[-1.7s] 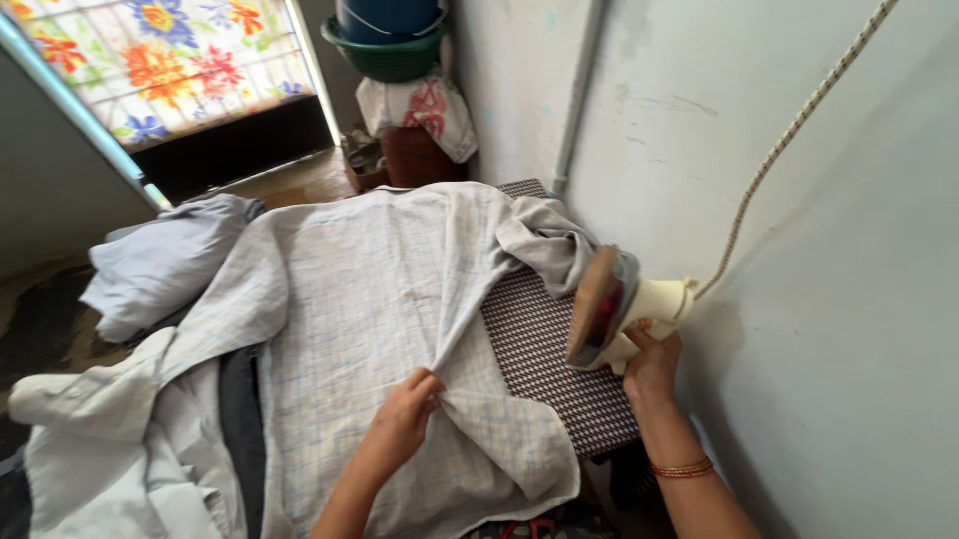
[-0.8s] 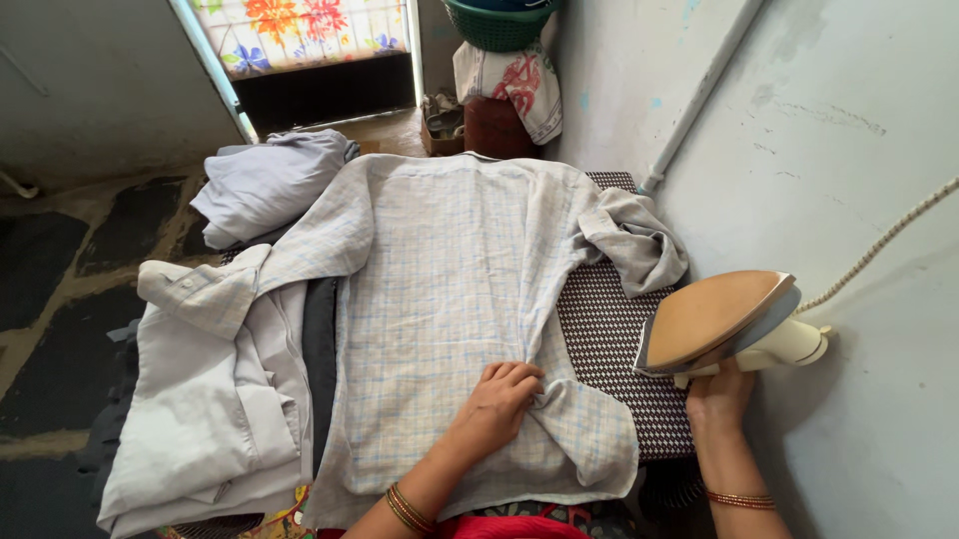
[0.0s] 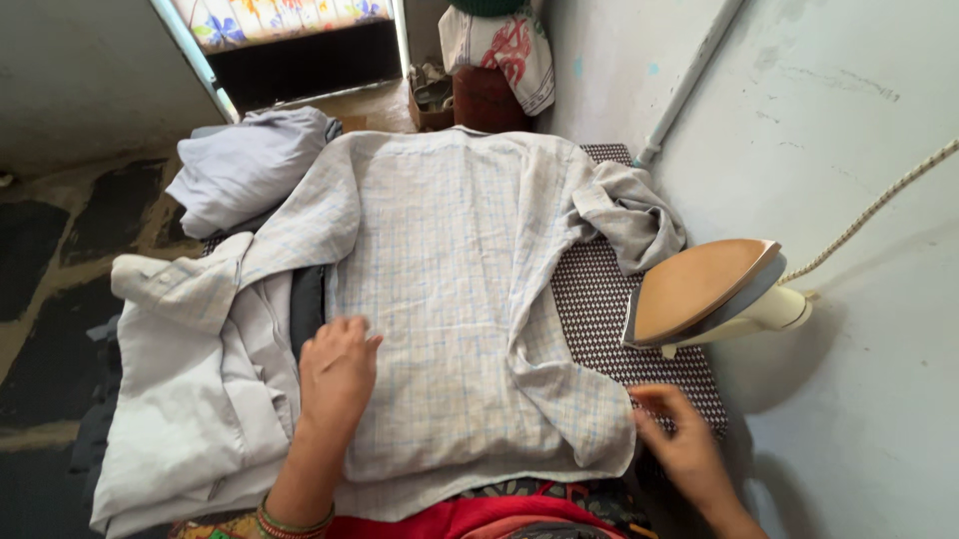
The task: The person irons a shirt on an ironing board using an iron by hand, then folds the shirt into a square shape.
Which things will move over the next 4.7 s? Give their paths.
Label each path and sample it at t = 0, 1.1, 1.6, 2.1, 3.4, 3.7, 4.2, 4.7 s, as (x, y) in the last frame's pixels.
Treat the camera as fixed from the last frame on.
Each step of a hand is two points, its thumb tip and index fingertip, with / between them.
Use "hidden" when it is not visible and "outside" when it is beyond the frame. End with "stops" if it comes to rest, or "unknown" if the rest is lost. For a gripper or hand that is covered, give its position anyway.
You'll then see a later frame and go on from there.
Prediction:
pale checked long-sleeved shirt: (437, 299) (456, 306) (449, 303) (452, 300) (459, 296) (459, 288) (459, 298) (471, 304)
left hand: (378, 342)/(365, 330) (390, 333)/(365, 323) (403, 330)/(405, 315) (331, 373)/(317, 321) (362, 444)/(355, 425) (383, 443)/(381, 421) (379, 391)/(367, 343) (407, 263)/(409, 241)
right hand: (634, 418)/(636, 397) (576, 357)/(569, 334) (535, 350)/(523, 311) (591, 381)/(576, 357) (589, 231)/(592, 225) (582, 162)/(582, 155) (546, 309)/(525, 294) (567, 361)/(564, 319)

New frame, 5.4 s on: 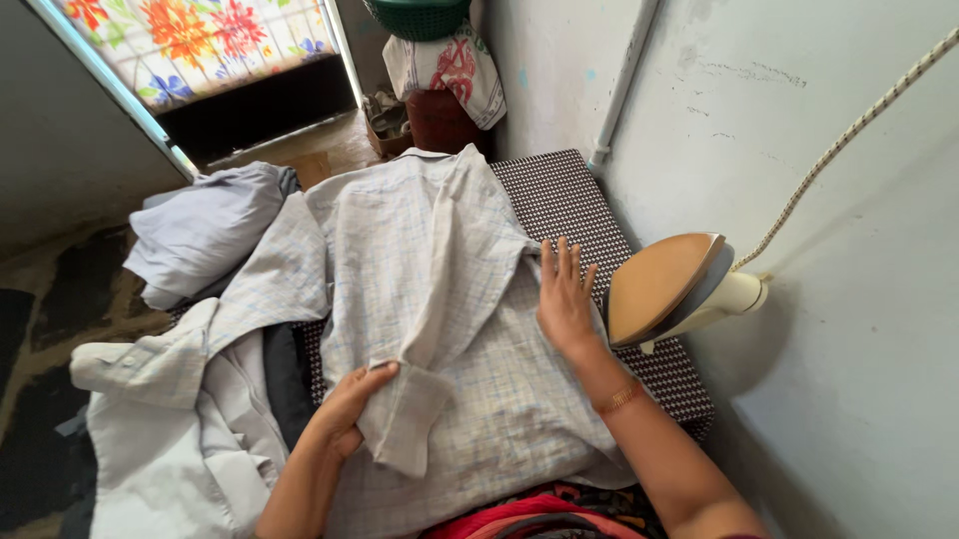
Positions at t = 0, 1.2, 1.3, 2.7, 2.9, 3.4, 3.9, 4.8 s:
pale checked long-sleeved shirt: (450, 332) (445, 335) (449, 332) (459, 337) (456, 332) (459, 314) (451, 315) (435, 331)
left hand: (392, 364)/(399, 359) (205, 117)/(235, 88) (198, 118)/(235, 90) (485, 307)/(486, 275) (468, 286)/(468, 249) (435, 250)/(442, 235) (424, 255)/(431, 239) (462, 322)/(480, 346)
right hand: (552, 285)/(545, 240) (568, 479)/(575, 460) (539, 495)/(539, 476) (571, 389)/(587, 323) (573, 374)/(571, 323) (598, 372)/(576, 344) (569, 460)/(546, 401) (573, 447)/(575, 419)

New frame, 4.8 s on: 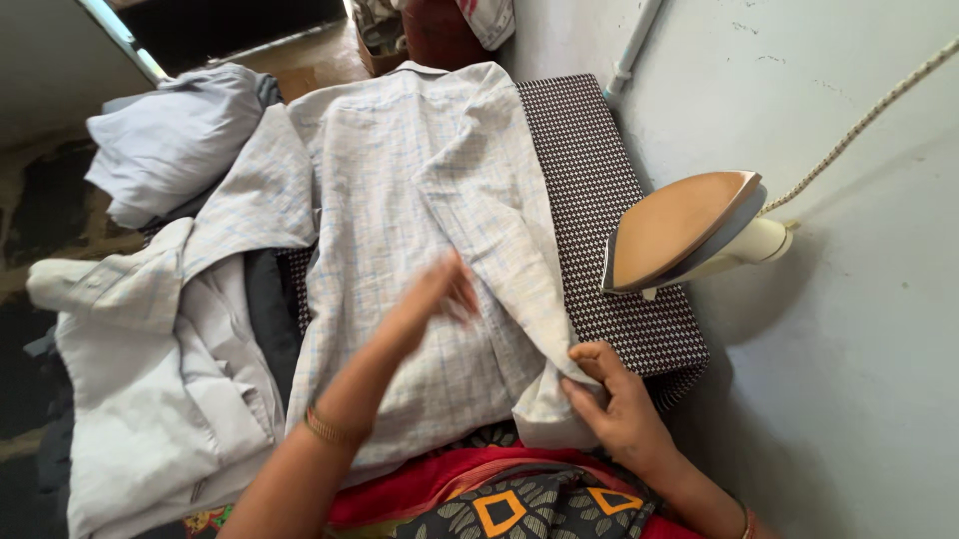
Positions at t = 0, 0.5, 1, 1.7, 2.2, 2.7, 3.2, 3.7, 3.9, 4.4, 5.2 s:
pale checked long-sleeved shirt: (424, 262) (429, 292) (446, 291) (448, 254) (447, 234) (453, 236) (434, 250) (433, 269) (435, 269) (435, 276) (431, 269)
left hand: (453, 254)/(471, 280) (524, 388)/(531, 355) (527, 392)/(521, 337) (467, 149)/(453, 136) (452, 104)/(446, 104) (460, 110)/(478, 93) (442, 159)/(422, 161) (414, 151)/(409, 148) (418, 147)/(391, 151) (422, 211)/(393, 161) (555, 375)/(577, 362)
right hand: (565, 385)/(569, 358) (580, 472)/(560, 447) (596, 413)/(590, 387) (581, 389)/(574, 354) (555, 362)/(551, 337) (555, 362)/(551, 337) (573, 390)/(567, 337) (568, 434)/(552, 387) (566, 440)/(552, 393) (559, 466)/(544, 431) (571, 390)/(581, 354)

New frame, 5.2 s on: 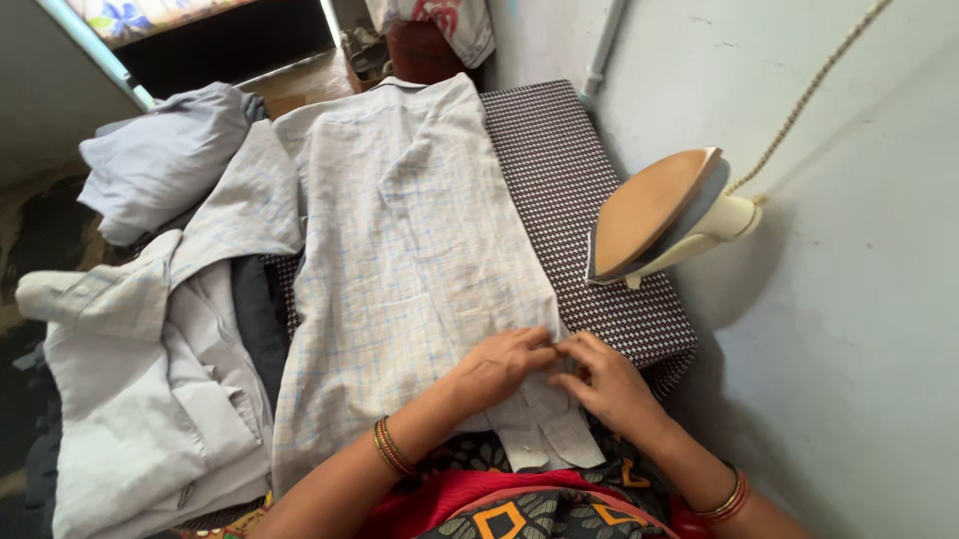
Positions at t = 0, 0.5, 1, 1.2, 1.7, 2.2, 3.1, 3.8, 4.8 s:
pale checked long-sleeved shirt: (414, 269) (414, 263) (411, 266) (414, 263) (408, 275) (413, 281) (416, 277) (412, 264) (436, 265)
left hand: (538, 367)/(559, 353) (542, 348)/(561, 343) (534, 339)/(538, 330) (571, 378)/(543, 357) (538, 361)/(528, 367) (478, 363)/(488, 369) (553, 421)/(560, 388) (516, 393)/(530, 361) (448, 185)/(433, 154)
right hand: (555, 381)/(563, 346) (595, 343)/(592, 327) (574, 357)/(569, 314) (567, 358)/(566, 328) (550, 348)/(550, 349) (536, 406)/(508, 379) (521, 314)/(509, 275) (419, 170)/(420, 137) (448, 139)/(463, 111)

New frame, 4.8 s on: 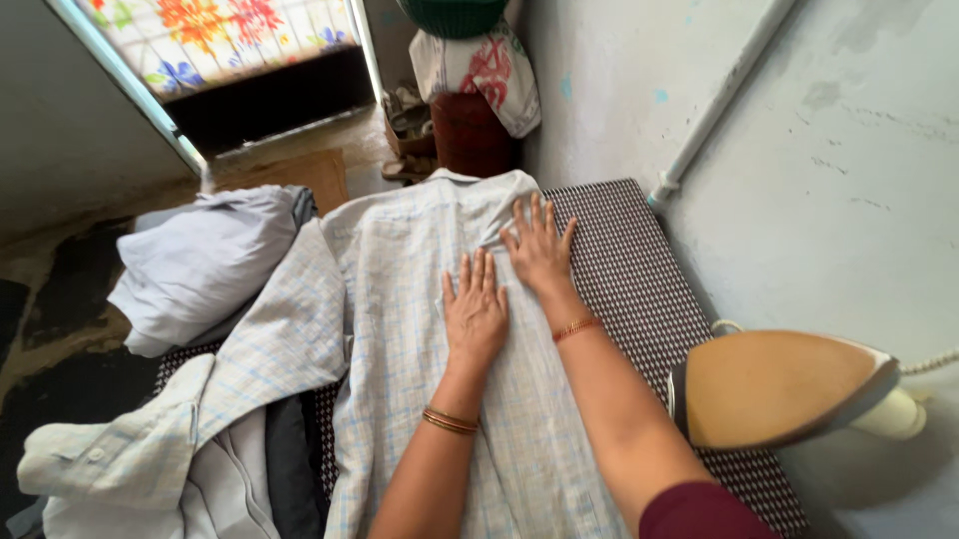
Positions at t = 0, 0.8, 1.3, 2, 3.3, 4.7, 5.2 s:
pale checked long-sleeved shirt: (479, 367) (484, 394) (471, 443) (452, 400) (499, 416) (494, 475) (489, 439)
left hand: (502, 288)/(487, 252) (489, 317)/(471, 278) (415, 495)/(373, 468) outside/(370, 500) outside outside outside
right hand: (503, 232)/(520, 201) (553, 524)/(533, 453) outside/(552, 512) (185, 447)/(128, 405) (571, 148)/(527, 138) outside (501, 398)/(495, 378)

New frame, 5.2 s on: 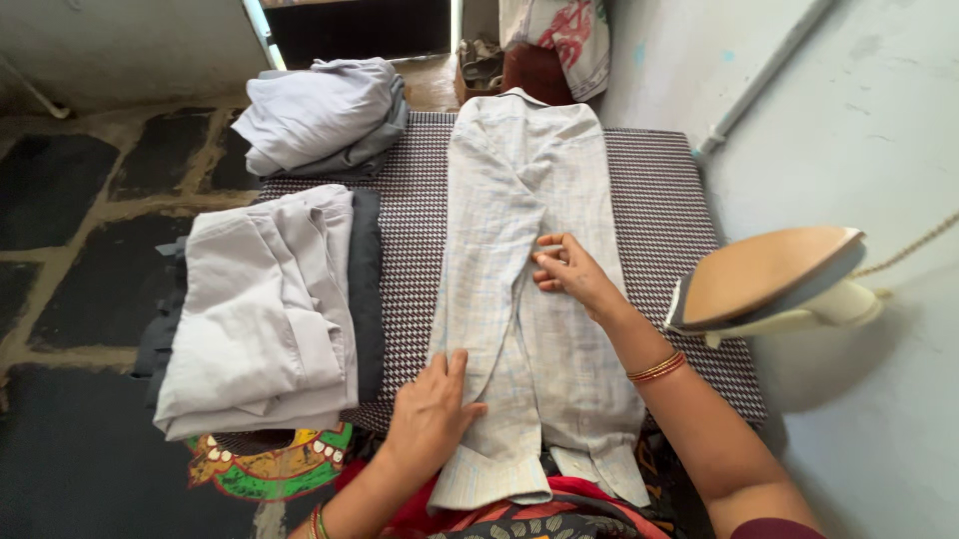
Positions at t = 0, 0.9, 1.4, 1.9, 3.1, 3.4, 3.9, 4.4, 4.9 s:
pale checked long-sleeved shirt: (524, 284) (529, 275) (524, 273) (522, 272) (517, 266) (524, 273) (528, 271) (528, 266) (516, 249)
left hand: (478, 408)/(463, 355) (517, 410)/(516, 353) (446, 434)/(454, 400) (471, 366)/(463, 332) (403, 331)/(410, 321) (442, 391)/(425, 334) (429, 382)/(442, 360) (439, 404)/(431, 359) (479, 377)/(465, 336)
right hand: (541, 254)/(538, 243) (537, 211)/(496, 216) (551, 188)/(507, 185) (527, 204)/(503, 197) (557, 192)/(527, 187) (546, 197)/(514, 194) (537, 232)/(516, 236) (561, 211)/(571, 201) (499, 130)/(489, 117)

